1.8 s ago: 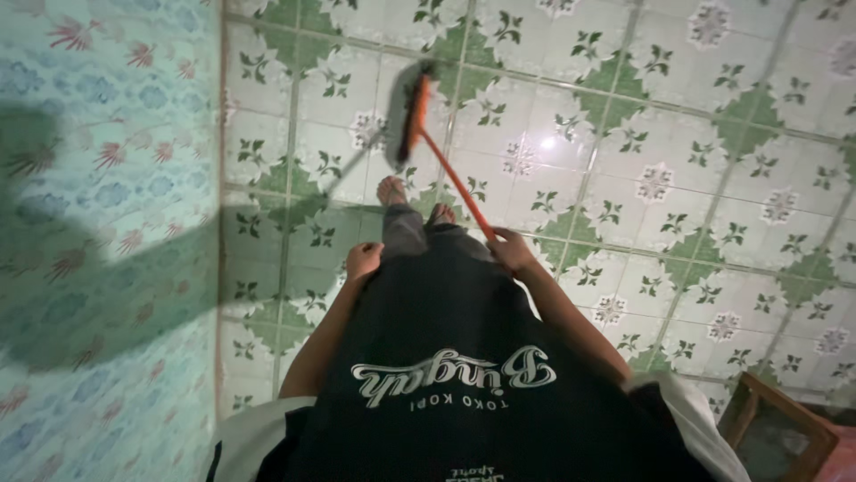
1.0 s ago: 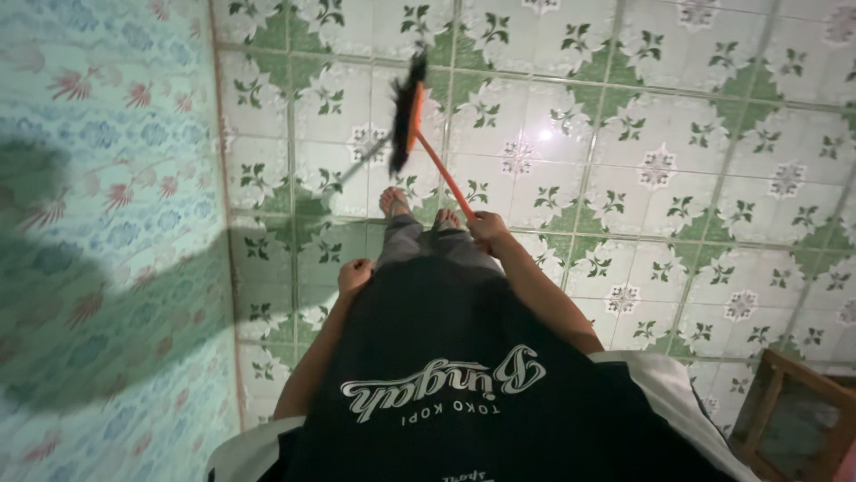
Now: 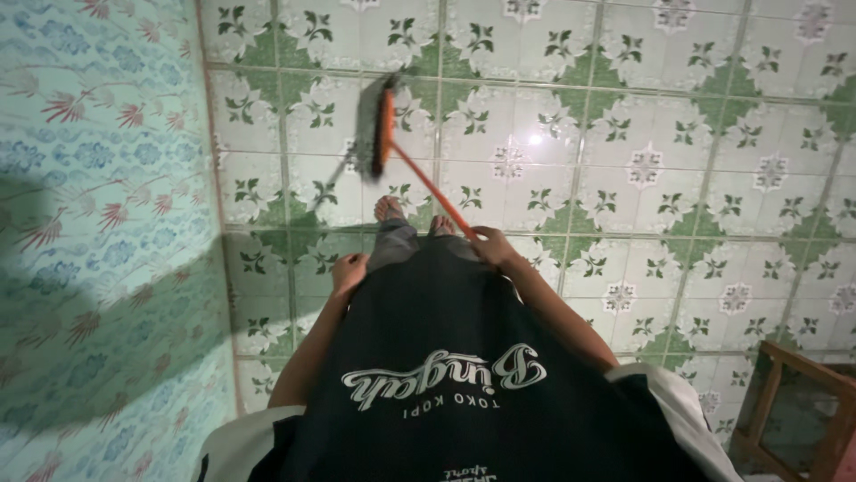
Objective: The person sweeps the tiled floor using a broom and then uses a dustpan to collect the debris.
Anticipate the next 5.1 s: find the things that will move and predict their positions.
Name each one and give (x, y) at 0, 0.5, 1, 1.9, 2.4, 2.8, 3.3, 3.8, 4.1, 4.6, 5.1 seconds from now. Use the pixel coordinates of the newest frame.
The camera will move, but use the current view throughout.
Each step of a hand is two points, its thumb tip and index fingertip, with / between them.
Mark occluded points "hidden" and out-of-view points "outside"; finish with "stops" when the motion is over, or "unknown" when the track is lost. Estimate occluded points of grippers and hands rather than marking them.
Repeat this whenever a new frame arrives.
orange broom with black bristles: (396, 147) (388, 150) (478, 153) (371, 159) (437, 156) (543, 155) (420, 104) (405, 99) (448, 112) (526, 100) (387, 119)
left hand: (369, 248)/(367, 251) (371, 253)/(369, 257) (379, 238)/(380, 245) (379, 249)/(377, 255) (371, 248)/(369, 251) (379, 216)/(377, 223) (370, 228)/(370, 237) (380, 217)/(381, 225) (383, 201)/(379, 207) (382, 195)/(382, 205) (376, 232)/(375, 239)
right hand: (470, 240)/(465, 231) (447, 220)/(445, 214) (516, 234)/(515, 229) (449, 243)/(448, 232) (493, 250)/(491, 238) (546, 230)/(548, 221) (487, 194)/(487, 182) (453, 162)/(454, 162) (487, 179)/(488, 186) (535, 179)/(537, 175) (459, 187)/(454, 179)

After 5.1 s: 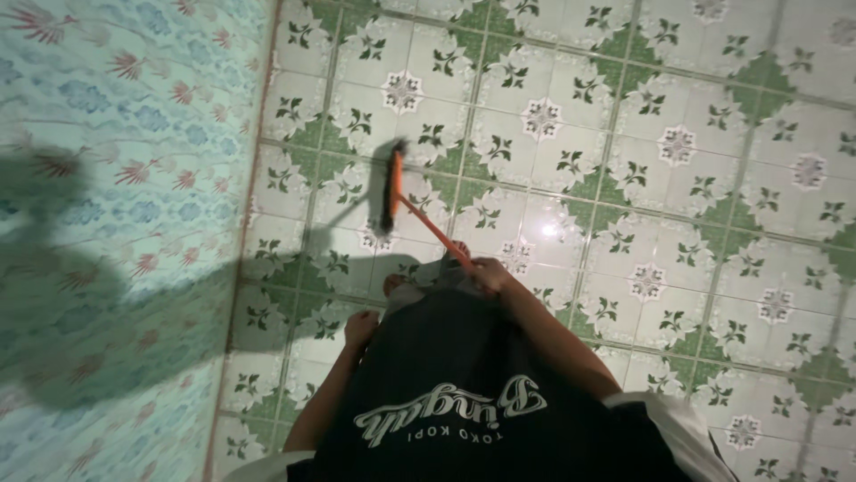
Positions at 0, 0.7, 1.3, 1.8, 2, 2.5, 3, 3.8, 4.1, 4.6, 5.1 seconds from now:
orange broom with black bristles: (403, 199) (432, 211) (512, 216) (368, 208) (377, 207) (467, 227) (493, 236) (384, 183) (439, 207) (507, 235) (369, 208)
left hand: (380, 306)/(378, 311) (367, 314)/(368, 321) (376, 300)/(371, 303) (362, 315)/(363, 317) (363, 317)/(362, 319) (371, 314)/(370, 318) (369, 320)/(366, 321) (357, 321)/(356, 325) (368, 307)/(366, 308) (366, 305)/(365, 310) (353, 312)/(351, 316)
right hand: (464, 269)/(461, 260) (474, 281)/(472, 280) (527, 299)/(531, 294) (433, 283)/(432, 274) (428, 275)/(428, 276) (502, 310)/(503, 304) (518, 331)/(522, 320) (428, 258)/(427, 258) (475, 293)/(474, 289) (521, 334)/(525, 322) (434, 294)/(433, 287)

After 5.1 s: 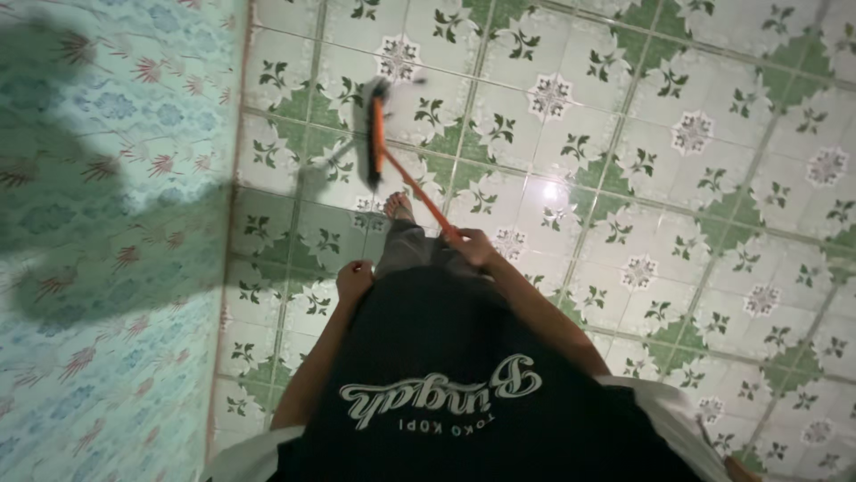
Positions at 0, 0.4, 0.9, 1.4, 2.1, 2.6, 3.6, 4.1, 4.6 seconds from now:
orange broom with black bristles: (385, 153) (391, 127) (472, 160) (531, 179) (414, 159) (507, 173) (405, 164) (487, 187) (573, 199)
left hand: (370, 260)/(368, 265) (361, 260)/(359, 263) (389, 241)/(387, 248) (391, 249)/(387, 253) (390, 251)/(386, 251) (390, 251)/(385, 253) (391, 253)/(387, 252) (397, 251)/(392, 254) (397, 257)/(392, 259)
right hand: (453, 243)/(451, 236) (434, 205)/(432, 205) (508, 252)/(506, 248) (534, 274)/(540, 262) (461, 241)/(458, 239) (529, 261)/(526, 257) (456, 242)/(455, 234) (526, 281)/(525, 272) (578, 272)/(573, 269)

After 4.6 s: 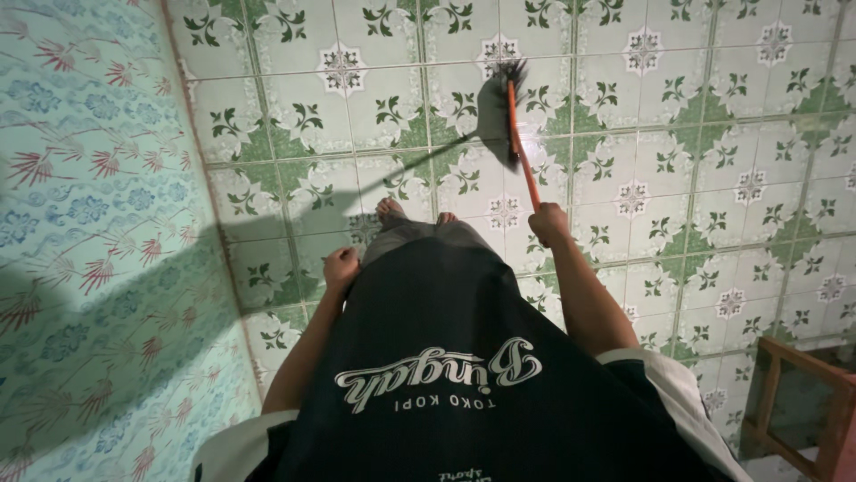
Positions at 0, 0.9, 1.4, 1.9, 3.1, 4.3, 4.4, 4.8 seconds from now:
orange broom with black bristles: (518, 146) (453, 143) (339, 141) (410, 154) (326, 168) (430, 155) (385, 151) (339, 162)
left hand: (357, 242)/(354, 246) (346, 269)/(348, 274) (336, 277)/(338, 280) (354, 263)/(356, 268) (340, 276)/(344, 281) (348, 288)/(350, 293) (344, 288)/(347, 293) (348, 269)/(352, 273)
right hand: (538, 217)/(535, 215) (508, 226)/(507, 219) (417, 202)/(415, 204) (465, 226)/(464, 230) (403, 223)/(403, 221) (478, 235)/(479, 226) (456, 234)/(452, 227) (412, 224)/(408, 222)

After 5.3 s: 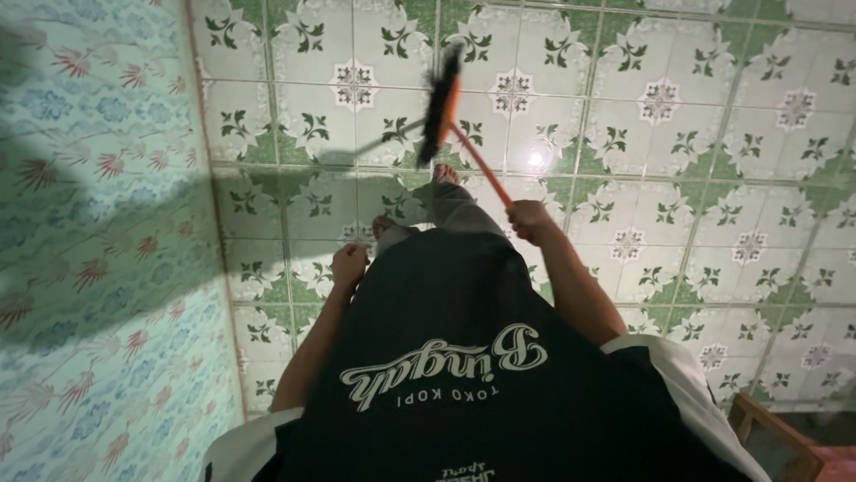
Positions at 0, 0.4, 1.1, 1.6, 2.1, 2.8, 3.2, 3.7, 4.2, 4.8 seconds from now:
orange broom with black bristles: (453, 127) (531, 130) (353, 129) (391, 117) (494, 125) (318, 122) (348, 115) (458, 119) (461, 107) (350, 119)
left hand: (364, 244)/(366, 249) (372, 236)/(374, 246) (353, 237)/(356, 242) (349, 237)/(348, 238) (362, 225)/(361, 230) (338, 234)/(339, 236) (334, 244)/(332, 248) (363, 203)/(360, 207) (347, 222)/(342, 225) (349, 229)/(348, 230)
right hand: (507, 211)/(503, 208) (543, 209)/(542, 210) (434, 205)/(433, 201) (446, 200)/(443, 199) (513, 210)/(511, 208) (414, 201)/(412, 191) (413, 196)/(411, 191) (493, 202)/(495, 204) (496, 210)/(498, 202) (415, 190)/(415, 184)

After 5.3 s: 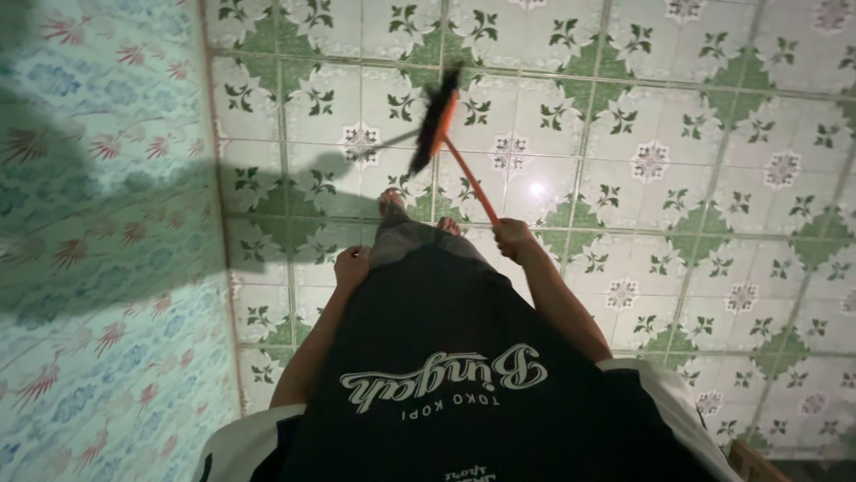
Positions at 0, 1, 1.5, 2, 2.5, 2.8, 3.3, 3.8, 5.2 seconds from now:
orange broom with black bristles: (447, 141) (374, 150) (415, 151) (527, 165) (412, 144) (361, 146) (455, 148) (552, 148) (477, 138)
left hand: (369, 243)/(365, 244) (372, 244)/(368, 245) (369, 250)/(365, 250) (374, 244)/(370, 246) (374, 243)/(372, 244) (372, 245)/(369, 245) (372, 241)/(371, 245) (376, 224)/(377, 236) (377, 215)/(375, 217)
right hand: (494, 228)/(489, 225) (451, 233)/(445, 225) (469, 233)/(465, 224) (544, 245)/(542, 244) (480, 244)/(476, 230) (437, 224)/(437, 215) (507, 231)/(503, 230) (557, 226)/(555, 233) (518, 217)/(516, 221)

